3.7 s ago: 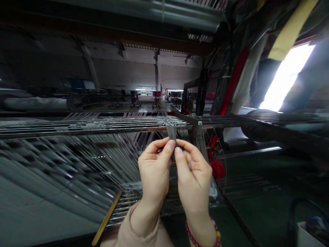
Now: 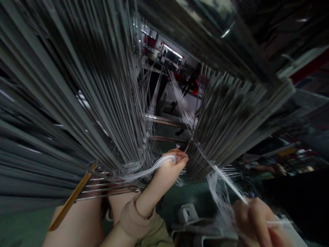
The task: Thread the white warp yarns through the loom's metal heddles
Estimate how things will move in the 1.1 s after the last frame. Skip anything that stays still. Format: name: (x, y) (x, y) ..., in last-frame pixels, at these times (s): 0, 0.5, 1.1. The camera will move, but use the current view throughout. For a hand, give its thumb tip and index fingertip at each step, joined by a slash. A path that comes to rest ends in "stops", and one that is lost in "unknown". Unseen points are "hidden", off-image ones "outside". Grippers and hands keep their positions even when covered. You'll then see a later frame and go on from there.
bundle of white warp yarns: (153, 167) (155, 170) (153, 176)
bundle of white warp yarns: (226, 187) (225, 187) (215, 198)
left hand: (187, 158)/(188, 159) (190, 160)/(193, 160) (190, 168)/(179, 169)
right hand: (276, 241)/(267, 246) (278, 242)/outside (221, 228)/(206, 200)

